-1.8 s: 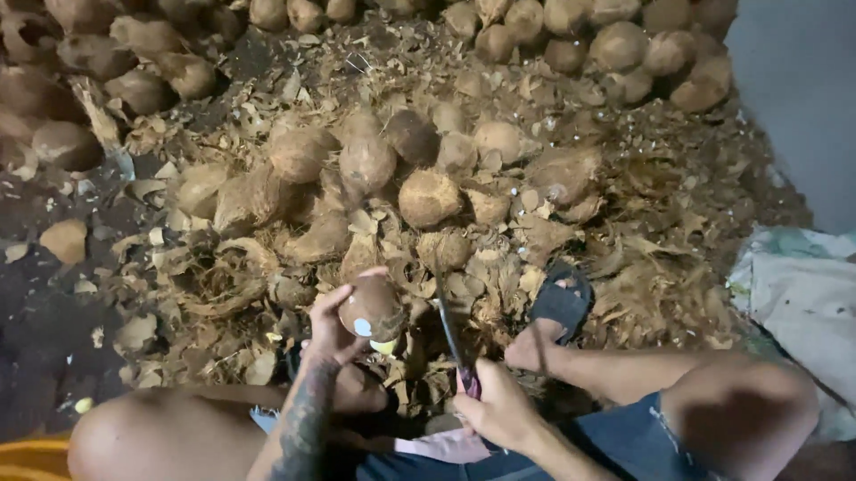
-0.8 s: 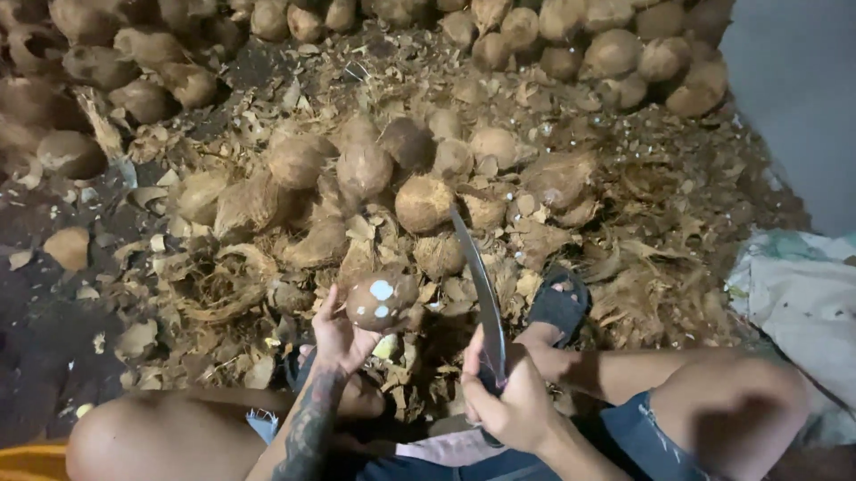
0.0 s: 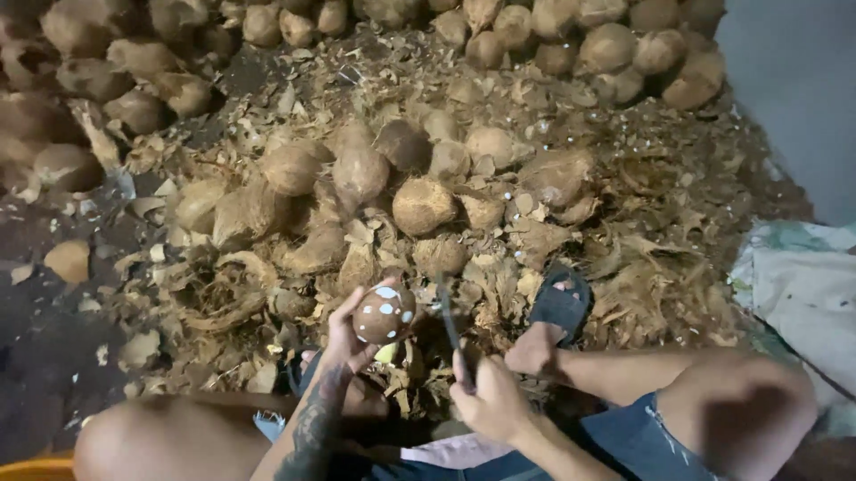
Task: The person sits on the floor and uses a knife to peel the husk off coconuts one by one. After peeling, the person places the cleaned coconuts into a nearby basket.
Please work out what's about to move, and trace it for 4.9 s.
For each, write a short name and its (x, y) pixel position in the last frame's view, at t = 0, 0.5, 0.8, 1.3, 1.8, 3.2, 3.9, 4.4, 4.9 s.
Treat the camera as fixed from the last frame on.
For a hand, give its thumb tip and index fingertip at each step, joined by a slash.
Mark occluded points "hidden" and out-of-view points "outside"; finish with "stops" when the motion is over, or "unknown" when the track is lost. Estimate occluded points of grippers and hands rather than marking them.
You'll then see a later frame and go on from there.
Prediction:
small peeled coconut with white spots: (383, 314) (385, 328) (384, 326) (384, 328) (388, 325) (358, 307) (187, 281) outside outside
curved knife with pink and black handle: (455, 341) (479, 337) (455, 380) (426, 349) (411, 350) (442, 288) hidden hidden hidden
left hand: (359, 290)/(394, 284) (370, 303)/(389, 305) (373, 298)/(396, 309) (372, 296)/(389, 301) (381, 293)/(393, 305) (354, 310)/(359, 275) (226, 305)/(163, 247) outside outside
right hand: (452, 385)/(461, 391) (468, 395)/(473, 396) (453, 427)/(465, 400) (436, 398)/(441, 397) (434, 400)/(428, 386) (447, 337)/(454, 307) (196, 298)/(181, 241) outside outside

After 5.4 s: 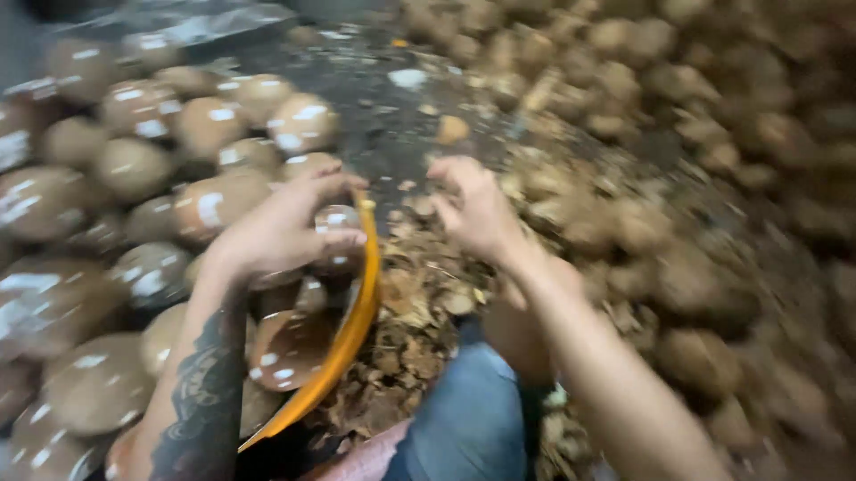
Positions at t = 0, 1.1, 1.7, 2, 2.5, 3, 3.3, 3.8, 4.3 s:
curved knife with pink and black handle: hidden (604, 447) outside outside (686, 470) outside (605, 466) (597, 448) (601, 438)
large fibrous coconut: (591, 335) (591, 335) (598, 338) (609, 351) (602, 385) (577, 374) (586, 377) (593, 370) (591, 363)
left hand: (365, 245)/(369, 188) (582, 364)/(570, 320) (592, 368)/(579, 315) (603, 348)/(589, 329) (615, 324)/(598, 336) (565, 333)/(569, 341) (572, 337)/(579, 343) stops
right hand: (437, 203)/(430, 177) outside outside (638, 473)/(627, 475) (670, 447)/(679, 450) outside outside outside (585, 478)/outside

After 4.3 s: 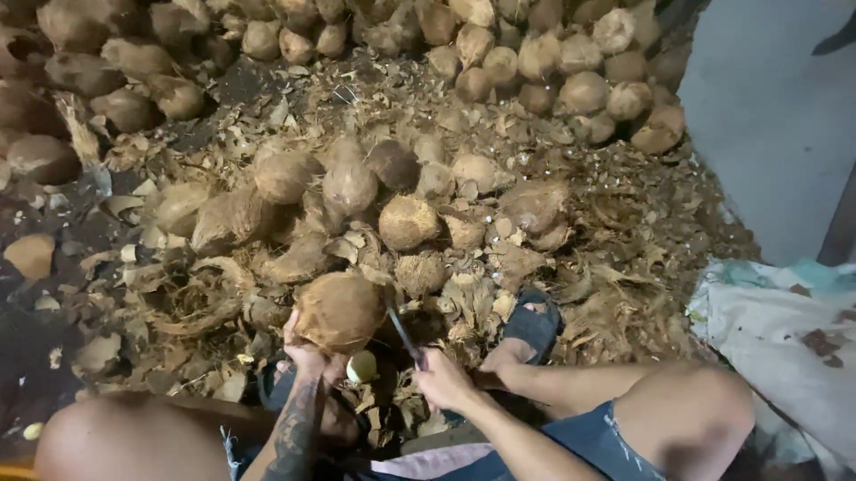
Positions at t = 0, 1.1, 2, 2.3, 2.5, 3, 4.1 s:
curved knife with pink and black handle: (405, 337) hidden (434, 287) stops
large fibrous coconut: (338, 311) (412, 321) (423, 347) (421, 360) (414, 339) (419, 346) (358, 325)
tuft of coconut husk: hidden hidden (462, 311) (536, 285) (490, 270) hidden hidden
left hand: (296, 315)/(321, 302) (364, 311)/(389, 266) (390, 338)/(424, 297) (406, 359)/(432, 304) (395, 339)/(411, 288) (403, 353)/(419, 292) (321, 316)/(339, 299)
right hand: (416, 379)/(421, 376) (440, 268)/(425, 281) (484, 253)/(459, 301) (565, 222)/(536, 252) (492, 276)/(475, 251) (494, 255)/(488, 283) (411, 334)/(419, 343)

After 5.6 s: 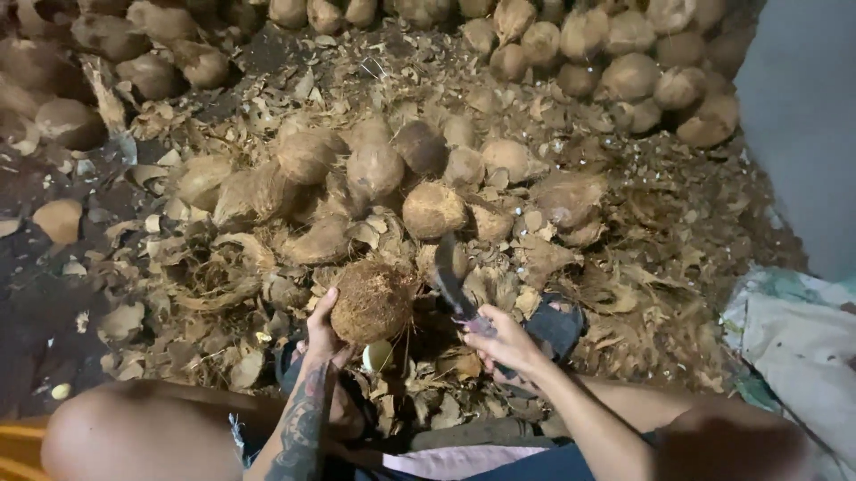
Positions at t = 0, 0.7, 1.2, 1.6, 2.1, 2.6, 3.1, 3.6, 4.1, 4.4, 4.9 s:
curved knife with pink and black handle: (460, 299) (441, 338) (455, 334) (436, 373) (431, 369) (451, 369) (508, 431) (580, 432) (518, 376) (446, 369) (426, 368)
large fibrous coconut: (370, 302) (371, 305) (375, 310) (375, 320) (376, 321) (377, 316) (369, 321) (367, 317) (364, 321) (357, 315) (369, 324)
left hand: (333, 288)/(356, 279) (336, 299)/(356, 280) (339, 302)/(367, 287) (338, 304)/(362, 286) (346, 303)/(367, 287) (336, 301)/(368, 287) (331, 299)/(365, 292) (331, 297)/(359, 293) (328, 300)/(354, 294) (315, 299)/(337, 296) (337, 306)/(356, 296)
right hand: (467, 341)/(469, 329) (442, 421)/(442, 415) (450, 411)/(454, 412) (439, 426)/(445, 431) (440, 417)/(446, 421) (450, 404)/(451, 404) (460, 416)/(449, 480) (464, 428)/(474, 442) (455, 439)/(462, 427) (444, 420)/(449, 420) (432, 420)/(440, 426)

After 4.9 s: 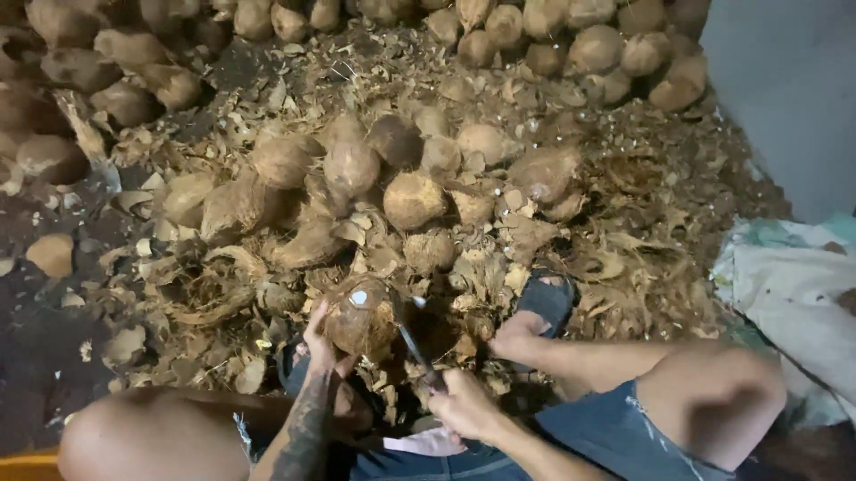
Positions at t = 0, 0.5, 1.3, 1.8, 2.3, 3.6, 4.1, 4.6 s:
curved knife with pink and black handle: (416, 350) (420, 350) (415, 347) (437, 327) (553, 399) (427, 337) (413, 343) (447, 353)
large fibrous coconut: (360, 317) (361, 311) (356, 307) (363, 308) (359, 308) (350, 302) (353, 310) (351, 303)
left hand: (325, 301)/(345, 291) (320, 296)/(350, 284) (321, 300)/(350, 283) (329, 302)/(350, 288) (328, 304)/(348, 288) (303, 293)/(344, 280) (320, 291)/(352, 286) (310, 289)/(346, 285)
right hand: (427, 400)/(435, 405) (436, 401)/(442, 401) (428, 397)/(435, 396) (441, 398)/(435, 398) (429, 388)/(442, 395) (436, 388)/(443, 389) (437, 393)/(442, 395) (449, 383)/(449, 383)

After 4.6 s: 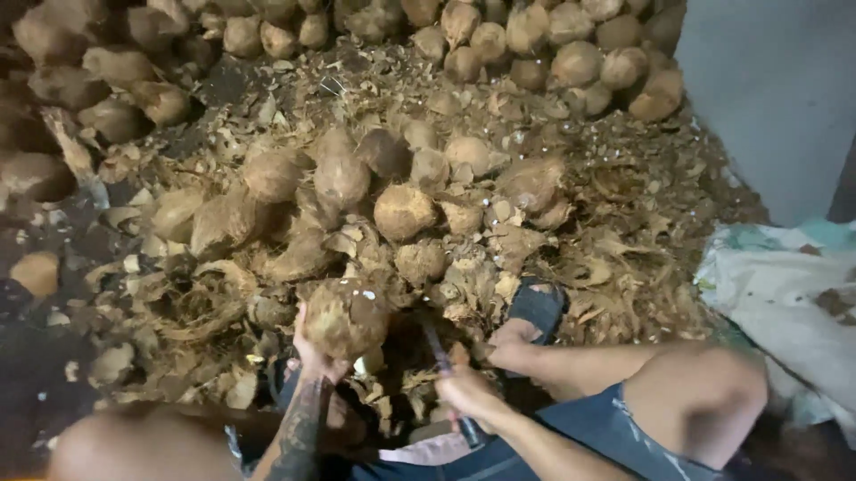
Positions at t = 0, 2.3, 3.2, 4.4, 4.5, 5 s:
curved knife with pink and black handle: (443, 363) (435, 354) (429, 354) (432, 350) (410, 349) (401, 349)
left hand: (304, 305)/(339, 300) (298, 307)/(340, 295) (310, 304)/(340, 295) (323, 306)/(346, 299) (324, 306)/(346, 292) (310, 307)/(338, 298)
right hand: (446, 394)/(446, 394) (439, 397)/(445, 398) (423, 408)/(443, 406) (425, 395)/(429, 397) (430, 403)/(432, 403) (434, 405)/(435, 416)

